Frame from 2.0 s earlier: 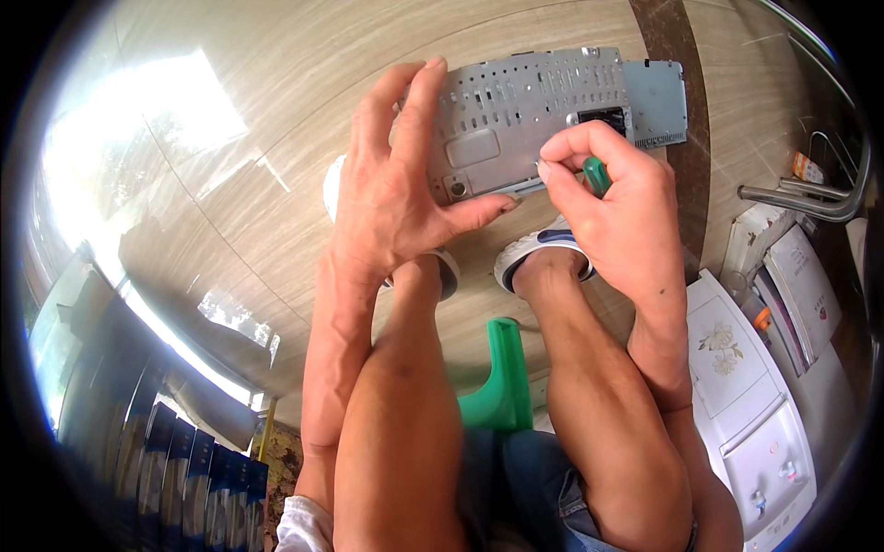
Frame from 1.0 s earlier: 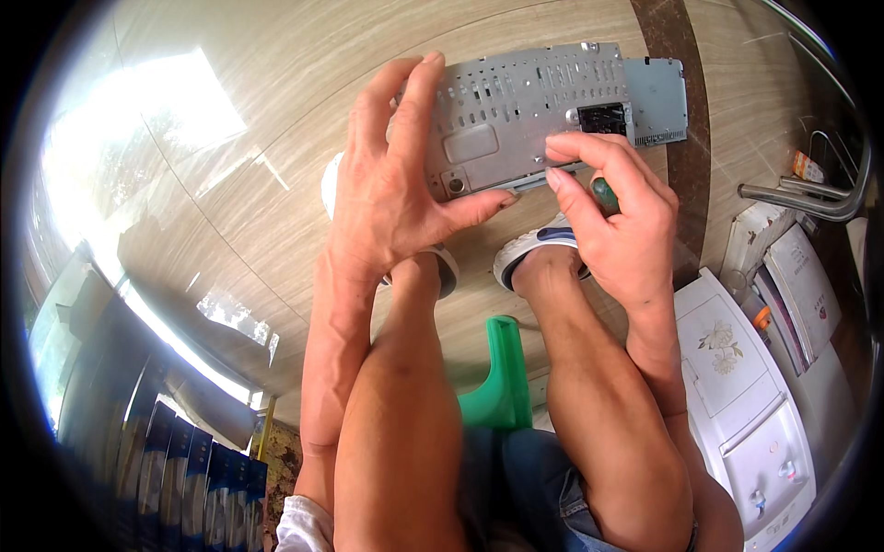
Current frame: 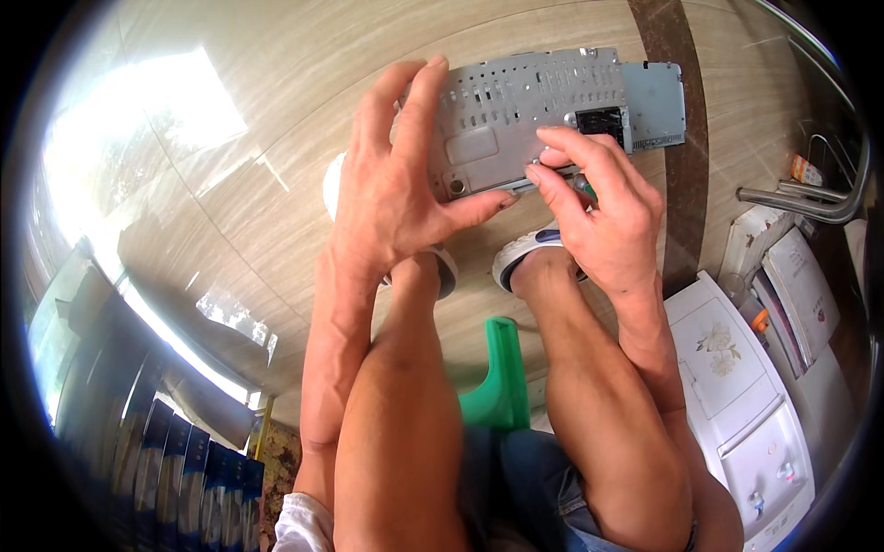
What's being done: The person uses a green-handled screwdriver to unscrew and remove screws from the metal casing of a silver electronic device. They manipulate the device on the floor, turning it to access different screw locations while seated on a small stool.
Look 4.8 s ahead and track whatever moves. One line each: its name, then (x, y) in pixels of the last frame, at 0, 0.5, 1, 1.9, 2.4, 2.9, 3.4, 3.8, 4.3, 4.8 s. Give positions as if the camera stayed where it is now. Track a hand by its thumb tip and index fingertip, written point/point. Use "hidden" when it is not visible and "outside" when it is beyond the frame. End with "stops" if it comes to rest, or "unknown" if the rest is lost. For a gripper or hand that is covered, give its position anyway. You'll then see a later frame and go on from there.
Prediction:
green-handled screwdriver: (587, 189) (579, 189) (696, 216) (618, 211) (614, 211) (610, 206) (608, 207) (603, 208) (610, 213) (613, 204)
left hand: (498, 197)/(440, 59) (493, 194)/(444, 68) (493, 200)/(482, 91) (501, 193)/(511, 126) (502, 194)/(517, 135) (499, 196)/(526, 143) (503, 196)/(532, 155) stops
right hand: (542, 165)/(545, 132) (532, 167)/(544, 141) (708, 223)/(720, 151) (618, 228)/(651, 173) (602, 218)/(636, 179) (610, 215)/(632, 169) (609, 215)/(630, 171) (597, 212)/(619, 175) (605, 217)/(633, 175) (593, 208)/(622, 178)

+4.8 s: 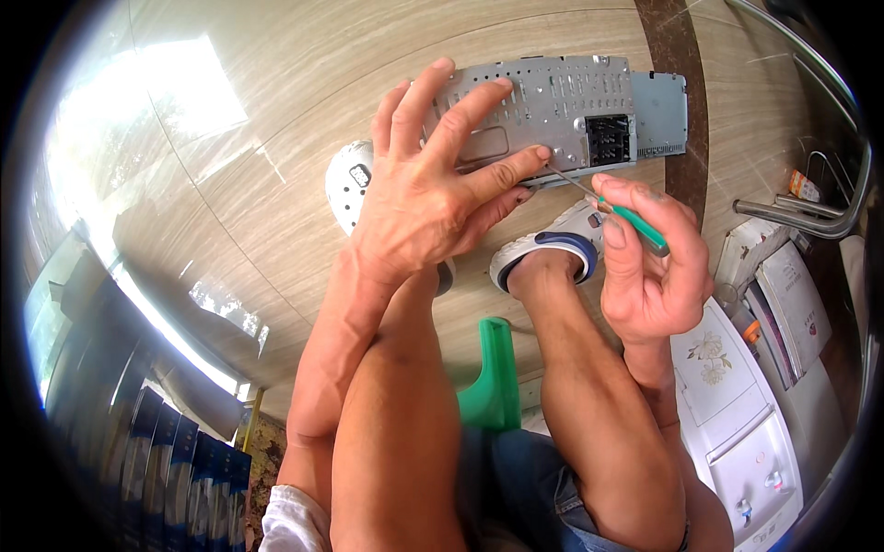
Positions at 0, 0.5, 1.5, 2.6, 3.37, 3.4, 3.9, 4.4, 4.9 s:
green-handled screwdriver: (616, 208) (614, 200) (612, 195) (601, 197) (590, 201) (587, 199) (595, 190) stops
small silver screw: (544, 167) (545, 167) hidden (534, 160) (533, 154) stops
right hand: (596, 212)/(627, 183) (584, 202)/(624, 168) (596, 201)/(606, 149) (585, 202)/(604, 137) (586, 190)/(601, 127) (578, 196)/(596, 128) (571, 193)/(591, 129) (567, 193)/(597, 124) (572, 194)/(590, 133)

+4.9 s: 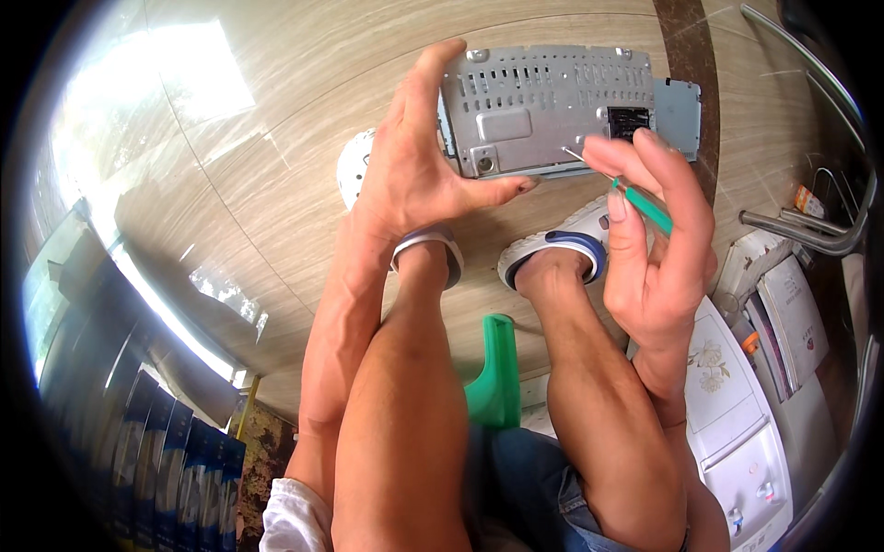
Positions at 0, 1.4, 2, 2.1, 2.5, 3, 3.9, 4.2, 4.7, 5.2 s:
green-handled screwdriver: (626, 192) (636, 186) (626, 200) (630, 200) (628, 199) (625, 197) (623, 206) (665, 261) (688, 171) (652, 134)
left hand: (517, 184)/(453, 45) (517, 183)/(458, 45) (519, 184)/(456, 45) (518, 182)/(455, 45) (517, 181)/(454, 44) (514, 185)/(459, 49) (512, 189)/(454, 54) (496, 190)/(425, 57) (497, 189)/(411, 52) (491, 185)/(409, 47)
right hand: (596, 194)/(623, 133) (610, 182)/(648, 122) (607, 187)/(630, 163) (601, 187)/(626, 174) (601, 189)/(627, 172) (606, 183)/(622, 162) (599, 183)/(617, 176) (639, 229)/(674, 219) (682, 159)/(680, 152) (639, 127)/(645, 120)

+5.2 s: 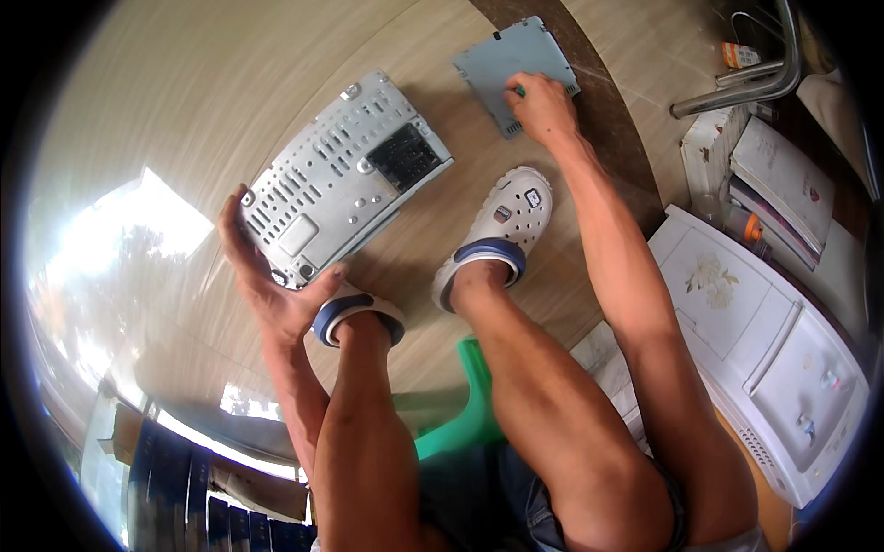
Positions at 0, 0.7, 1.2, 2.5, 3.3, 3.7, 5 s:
green-handled screwdriver: (521, 91) (519, 83) (498, 123) (496, 113) (489, 114) (487, 109) (485, 122)
left hand: (338, 266)/(230, 193) (340, 265)/(226, 191) (350, 265)/(235, 190) (359, 264)/(243, 187) (362, 268)/(249, 190) (363, 264)/(243, 187) (361, 265)/(240, 189)
right hand: (503, 93)/(508, 82) (501, 83)/(502, 74) (451, 123)/(445, 114) (436, 126)/(454, 119) (440, 123)/(462, 127) (437, 110)/(453, 123) (432, 117)/(449, 118)

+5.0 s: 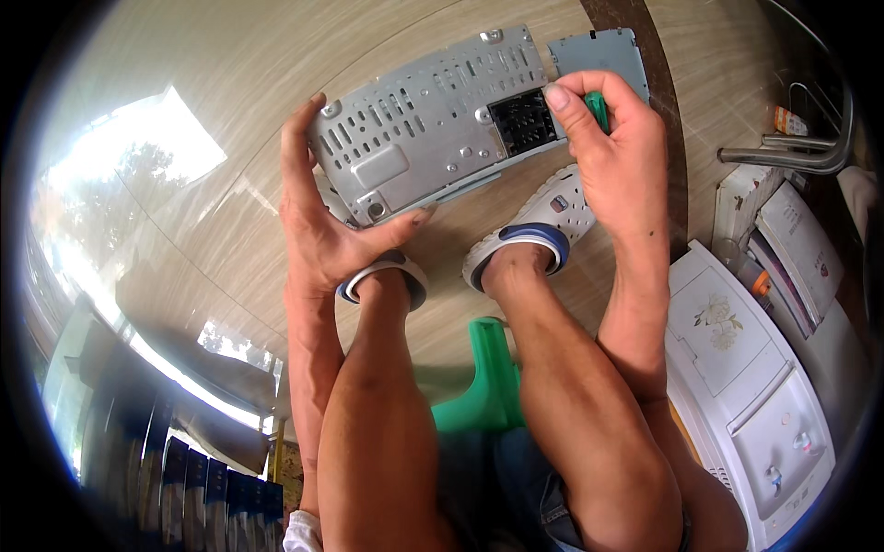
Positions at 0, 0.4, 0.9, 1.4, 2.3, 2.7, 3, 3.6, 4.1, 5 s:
green-handled screwdriver: (595, 110) (601, 111) (609, 103) (690, 158) (620, 155) (617, 152) (619, 153) (622, 146) (625, 148) (622, 135)
right hand: (549, 88)/(558, 95) (555, 87)/(562, 90) (567, 78)/(565, 81) (726, 182)/(723, 107) (623, 175)/(654, 114) (616, 173)/(646, 113) (620, 169)/(649, 110) (618, 144)/(643, 105) (629, 155)/(655, 105) (627, 139)/(656, 91)

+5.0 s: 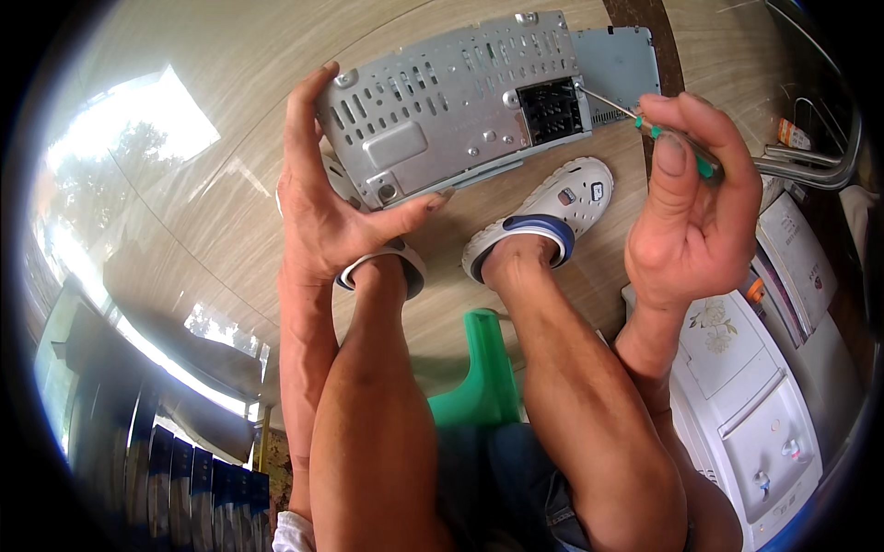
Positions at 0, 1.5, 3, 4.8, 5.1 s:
green-handled screwdriver: (653, 130) (657, 126) (665, 122) stops
right hand: (659, 135)/(689, 91) (666, 127)/(695, 87) (676, 121)/(703, 84) (685, 119)/(708, 84) (698, 128)/(712, 90)

